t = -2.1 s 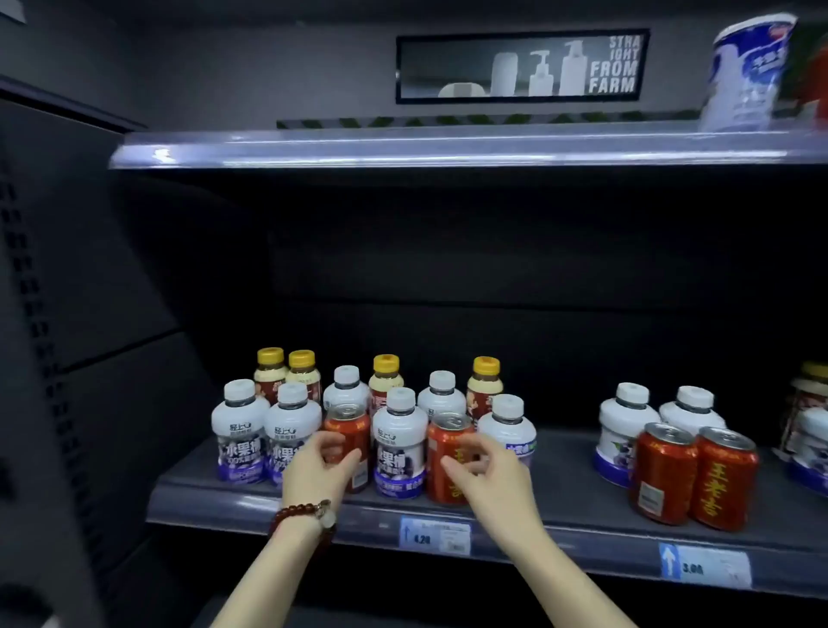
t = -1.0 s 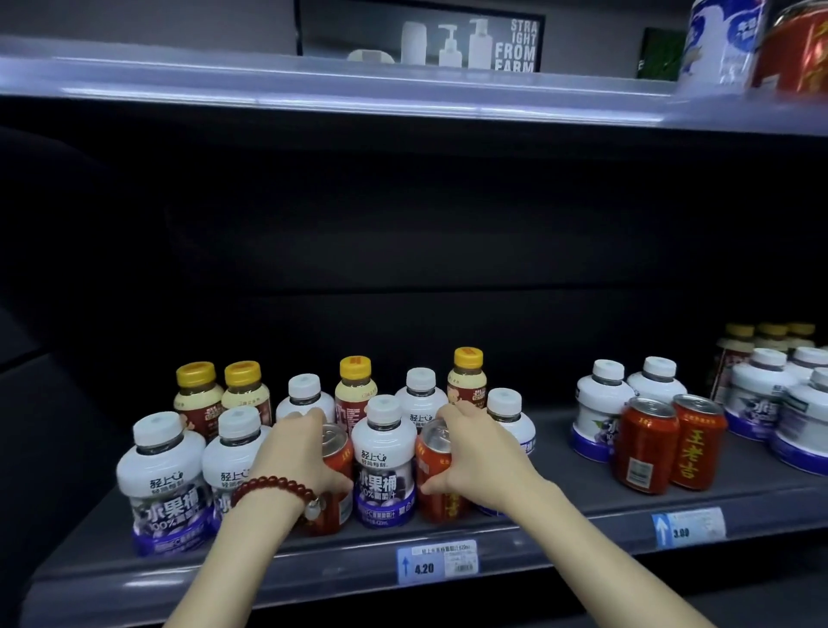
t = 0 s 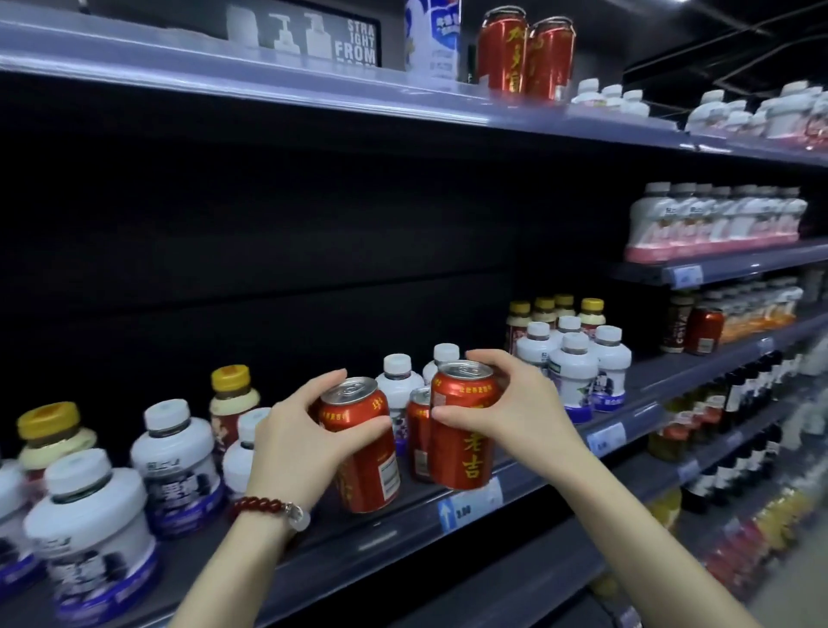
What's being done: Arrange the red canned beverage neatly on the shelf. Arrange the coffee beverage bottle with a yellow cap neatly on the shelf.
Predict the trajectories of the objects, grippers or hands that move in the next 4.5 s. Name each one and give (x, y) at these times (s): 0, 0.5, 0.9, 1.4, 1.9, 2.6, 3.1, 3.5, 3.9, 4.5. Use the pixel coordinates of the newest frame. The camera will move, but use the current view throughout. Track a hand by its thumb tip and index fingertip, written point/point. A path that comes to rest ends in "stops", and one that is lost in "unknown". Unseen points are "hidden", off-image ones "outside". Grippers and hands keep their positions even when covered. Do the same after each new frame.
red drink can: (361, 444) (383, 438) (389, 445) (392, 447) (389, 438) stops
red drink can: (463, 425) (540, 402) (512, 409) stops
yellow-capped coffee bottle: (54, 447) (54, 447) (54, 447) (54, 447) (54, 447) (54, 447) (65, 450) (56, 421) (184, 290) (592, 311)
yellow-capped coffee bottle: (234, 408) (234, 408) (234, 408) (234, 408) (234, 408) (234, 408) (237, 426) (250, 403) (327, 304) (639, 331)
left hand: (390, 424)/(350, 368) (413, 407)/(361, 383) (419, 413)/(367, 392) (423, 414)/(377, 388) (367, 406)/(374, 405) (89, 441)/(92, 433) (105, 426)/(73, 419) (97, 394)/(64, 377) (213, 263)/(178, 226) (603, 294)/(588, 263)
right hand: (432, 415)/(461, 348) (521, 396)/(535, 353) (501, 412)/(503, 365) (501, 397)/(503, 354) (467, 394)/(460, 369) (242, 405)/(232, 392) (207, 397)/(237, 366) (233, 388)/(240, 369) (329, 273)/(335, 251) (641, 296)/(649, 277)

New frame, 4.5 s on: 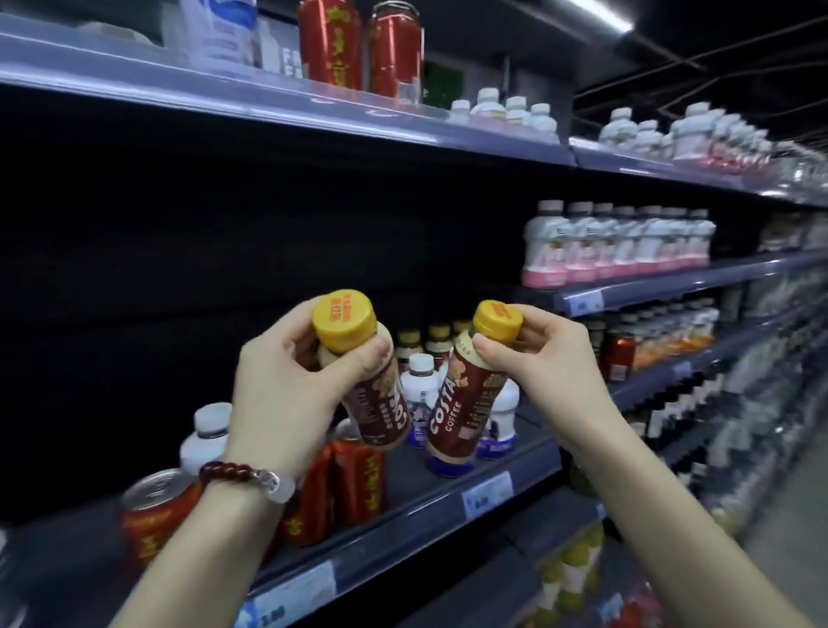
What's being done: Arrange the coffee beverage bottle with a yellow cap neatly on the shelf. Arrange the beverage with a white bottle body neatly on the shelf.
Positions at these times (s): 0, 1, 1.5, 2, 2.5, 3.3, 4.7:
yellow-capped coffee bottle: (362, 372) (458, 425) (458, 398) (454, 399) (471, 410) (467, 411) (455, 410)
yellow-capped coffee bottle: (470, 385) (525, 409) (509, 389) (502, 393) (503, 396) (505, 399) (490, 397)
left hand: (388, 347)/(372, 303) (480, 387)/(466, 372) (480, 361)/(468, 348) (477, 360)/(468, 348) (493, 369)/(482, 366) (499, 403)/(471, 376) (229, 408)/(199, 374)
right hand: (470, 341)/(477, 318) (515, 373)/(517, 359) (501, 354)/(503, 342) (493, 357)/(495, 347) (489, 367)/(495, 349) (492, 377)/(500, 360) (281, 395)/(296, 363)

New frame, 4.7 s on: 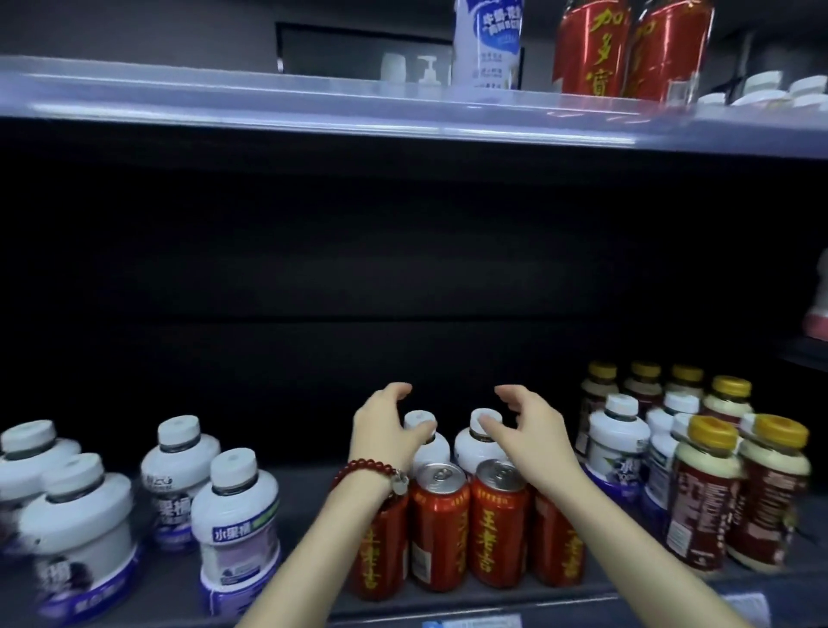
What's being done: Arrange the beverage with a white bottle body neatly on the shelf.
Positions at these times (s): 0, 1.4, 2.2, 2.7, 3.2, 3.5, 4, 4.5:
white bottle with purple label: (422, 447) outside outside outside outside outside (15, 544) (15, 544)
white bottle with purple label: (481, 444) (116, 381) (128, 504) (154, 510) (167, 508) (166, 527) stops
left hand: (436, 421)/(410, 381) outside outside outside outside outside/(3, 421) (144, 430)/(161, 399) (451, 408)/(456, 391)
right hand: (481, 418)/(495, 387) (102, 303)/(125, 292) (99, 439)/(113, 429) (128, 458)/(136, 444) (140, 460)/(156, 452) (142, 485)/(159, 480) (198, 426)/(204, 407) (454, 402)/(446, 399)

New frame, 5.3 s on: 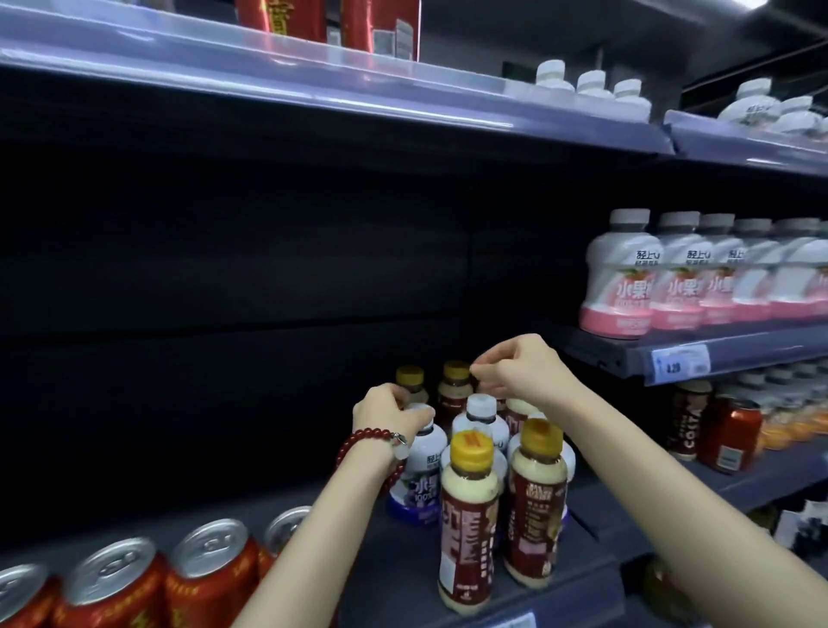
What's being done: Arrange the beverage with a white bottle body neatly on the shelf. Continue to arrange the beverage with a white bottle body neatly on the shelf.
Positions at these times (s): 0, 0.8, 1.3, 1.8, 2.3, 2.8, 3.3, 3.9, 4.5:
white bottle with purple label: (419, 466) (421, 456) (370, 385) (101, 394) outside outside outside outside hidden
white bottle with purple label: (480, 425) (480, 423) (466, 370) (228, 372) outside outside outside outside hidden
left hand: (431, 407)/(408, 392) (440, 419)/(421, 392) (383, 335)/(368, 303) (93, 341)/(68, 286) outside outside outside outside outside
right hand: (471, 367)/(473, 369) (474, 418)/(475, 387) (465, 328)/(460, 313) (237, 324)/(236, 291) outside outside outside outside outside

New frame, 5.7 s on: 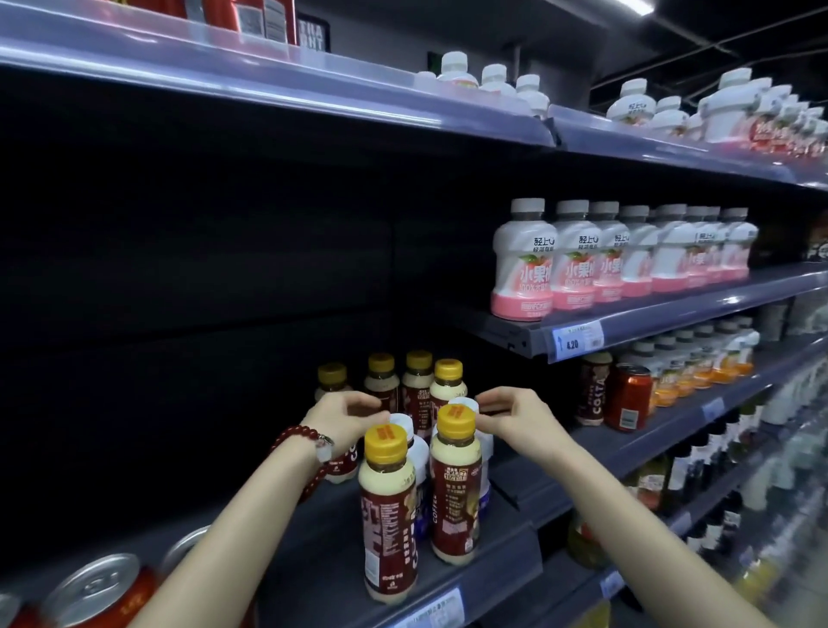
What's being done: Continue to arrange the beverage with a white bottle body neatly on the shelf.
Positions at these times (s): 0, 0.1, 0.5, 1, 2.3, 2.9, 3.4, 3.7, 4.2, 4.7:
white bottle with purple label: (411, 469) (411, 469) (409, 468) (373, 423) outside hidden hidden hidden hidden hidden
white bottle with purple label: (477, 451) (477, 451) (474, 445) (466, 383) outside hidden hidden hidden hidden hidden
left hand: (392, 413)/(384, 404) (397, 422)/(389, 413) (409, 445)/(414, 429) (377, 407)/(377, 390) unknown
right hand: (465, 418)/(471, 401) (457, 422)/(457, 408) (459, 416)/(458, 417) (450, 363)/(457, 342) outside unknown

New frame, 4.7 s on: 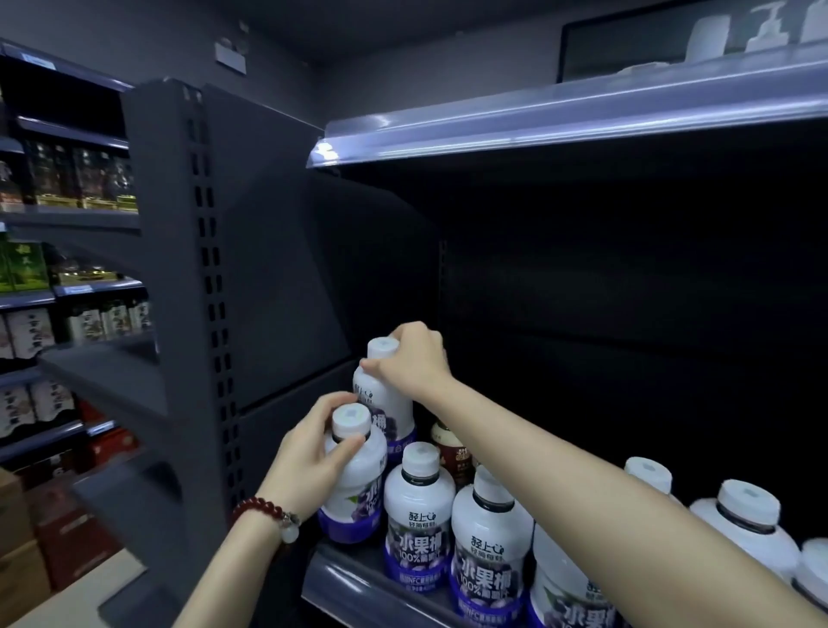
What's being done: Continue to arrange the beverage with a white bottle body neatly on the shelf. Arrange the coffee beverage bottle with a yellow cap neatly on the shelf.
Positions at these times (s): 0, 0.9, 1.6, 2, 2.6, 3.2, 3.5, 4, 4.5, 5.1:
white bottle with purple label: (386, 392) (392, 443) hidden hidden (431, 434) hidden hidden hidden hidden hidden
yellow-capped coffee bottle: (456, 430) (456, 430) (456, 430) (454, 440) (481, 373) outside hidden hidden hidden hidden
yellow-capped coffee bottle: (452, 453) (452, 453) (452, 453) (495, 444) (540, 396) outside hidden hidden hidden hidden
left hand: (361, 438)/(363, 401) (362, 447)/(359, 417) (471, 405)/(454, 372) (478, 437)/(458, 426) (500, 349)/(491, 321) outside unknown
right hand: (359, 358)/(387, 350) (401, 420)/(402, 416) (491, 389)/(495, 366) (482, 447)/(500, 432) (540, 346)/(555, 345) outside unknown

